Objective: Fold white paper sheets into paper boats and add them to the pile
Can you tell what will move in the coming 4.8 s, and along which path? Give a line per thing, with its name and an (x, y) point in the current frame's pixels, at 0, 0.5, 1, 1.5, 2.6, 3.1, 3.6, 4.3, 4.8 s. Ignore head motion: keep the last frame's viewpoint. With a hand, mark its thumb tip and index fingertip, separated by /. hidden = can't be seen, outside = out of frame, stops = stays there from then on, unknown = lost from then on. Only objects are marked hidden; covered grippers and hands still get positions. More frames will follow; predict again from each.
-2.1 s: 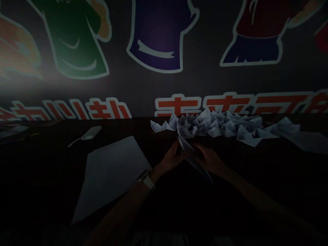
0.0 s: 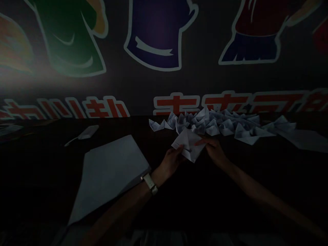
folded white paper: (189, 145) (182, 140) (184, 140) (186, 144) (195, 166) (187, 152) (187, 149) (187, 153) (186, 148)
right hand: (204, 146)/(194, 141) (184, 155)/(181, 159) (186, 154)/(183, 159) (188, 151)/(186, 153) (194, 147)/(192, 148) (194, 145)/(191, 151) (195, 145)/(193, 150) (195, 149)/(190, 148) (189, 162)/(185, 147)

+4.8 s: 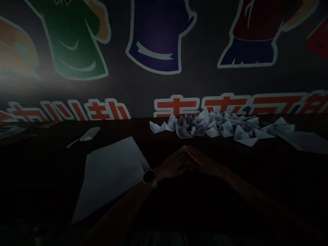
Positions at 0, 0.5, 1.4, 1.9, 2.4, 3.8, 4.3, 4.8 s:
folded white paper: (186, 150) (187, 156) (187, 154) (187, 155) (187, 155) (190, 151) (193, 165) (193, 156)
left hand: (188, 169)/(192, 157) (182, 158)/(184, 159) (176, 151)/(175, 153) (176, 151)/(175, 151) (180, 152)/(179, 148) (183, 150)/(185, 147) (188, 157)/(189, 146) (183, 148)/(185, 147)
right hand: (189, 163)/(185, 149) (192, 162)/(188, 149) (195, 148)/(195, 150) (195, 149)/(195, 150) (193, 148)/(195, 149) (199, 141)/(195, 142) (191, 153)/(191, 155) (194, 146)/(192, 148)

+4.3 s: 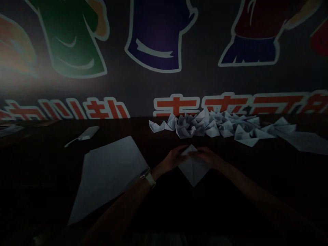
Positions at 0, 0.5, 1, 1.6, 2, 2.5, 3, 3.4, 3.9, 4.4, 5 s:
folded white paper: (193, 166) (193, 157) (192, 157) (188, 155) (181, 148) (184, 152) (182, 150) (185, 147) (188, 154) (187, 150) (188, 155)
left hand: (188, 158)/(189, 147) (183, 148)/(185, 147) (180, 147)/(183, 149) (190, 156)/(189, 154) (182, 149)/(182, 151) (180, 146)/(181, 148) (171, 142)/(173, 150) (173, 148)/(177, 135) (181, 153)/(181, 156) (178, 152)/(182, 149) (175, 151)/(178, 152)
right hand: (191, 153)/(191, 155) (194, 146)/(193, 148) (194, 147)/(192, 149) (192, 147)/(190, 149) (187, 153)/(185, 154) (188, 153)/(188, 156) (191, 150)/(188, 152) (194, 148)/(192, 150) (197, 148)/(193, 149) (197, 152)/(195, 155) (200, 152)/(196, 151)

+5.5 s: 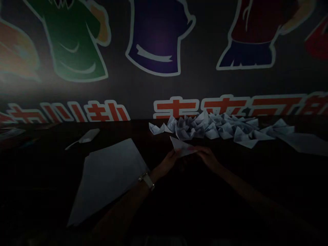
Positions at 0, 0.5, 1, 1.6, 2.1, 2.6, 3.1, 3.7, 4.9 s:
folded white paper: (182, 148) (181, 148) (180, 147) (188, 155) (188, 154) (195, 164) (195, 166) (187, 154) (179, 146)
left hand: (180, 149)/(183, 153) (178, 148)/(180, 155) (177, 146)/(177, 155) (187, 155)/(187, 160) (186, 155)/(187, 159) (191, 162)/(192, 163) (192, 165)/(193, 166) (184, 155)/(186, 155) (177, 146)/(179, 150)
right hand: (194, 151)/(188, 148) (194, 152)/(189, 149) (191, 152)/(186, 153) (190, 151)/(189, 157) (190, 151)/(188, 155) (193, 147)/(188, 150) (194, 146)/(189, 148) (189, 152)/(187, 155) (188, 151)/(185, 155)

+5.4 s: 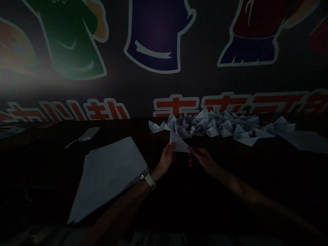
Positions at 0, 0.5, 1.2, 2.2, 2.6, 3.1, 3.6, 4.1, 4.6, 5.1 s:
folded white paper: (178, 143) (185, 153) (187, 154) (186, 161) (187, 160) (186, 152) (183, 148) (187, 156) stops
left hand: (173, 143)/(175, 149) (180, 147)/(180, 154) (183, 150)/(188, 146) (188, 159)/(191, 155) (186, 159)/(188, 152) (182, 155)/(184, 143) (179, 156)/(184, 142) (188, 160)/(188, 146) (187, 156)/(187, 148) (183, 150)/(183, 143)
right hand: (189, 148)/(189, 156) (189, 150)/(187, 156) (187, 154)/(183, 146) (184, 166)/(181, 148) (189, 158)/(183, 146) (193, 150)/(187, 145) (192, 147)/(186, 141) (189, 157)/(186, 145) (188, 161)/(184, 146) (189, 156)/(185, 142)

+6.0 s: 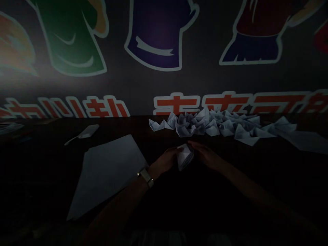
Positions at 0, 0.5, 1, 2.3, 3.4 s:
folded white paper: (185, 156) (186, 160) (188, 166) (187, 148) (184, 151)
left hand: (184, 150)/(185, 150) (185, 152)/(185, 154) (186, 158)/(187, 159) (186, 151)/(183, 139) (186, 154)/(182, 143)
right hand: (192, 148)/(185, 145) (193, 162)/(188, 157) (191, 160)/(188, 162) (190, 151)/(186, 141) (189, 152)/(187, 144)

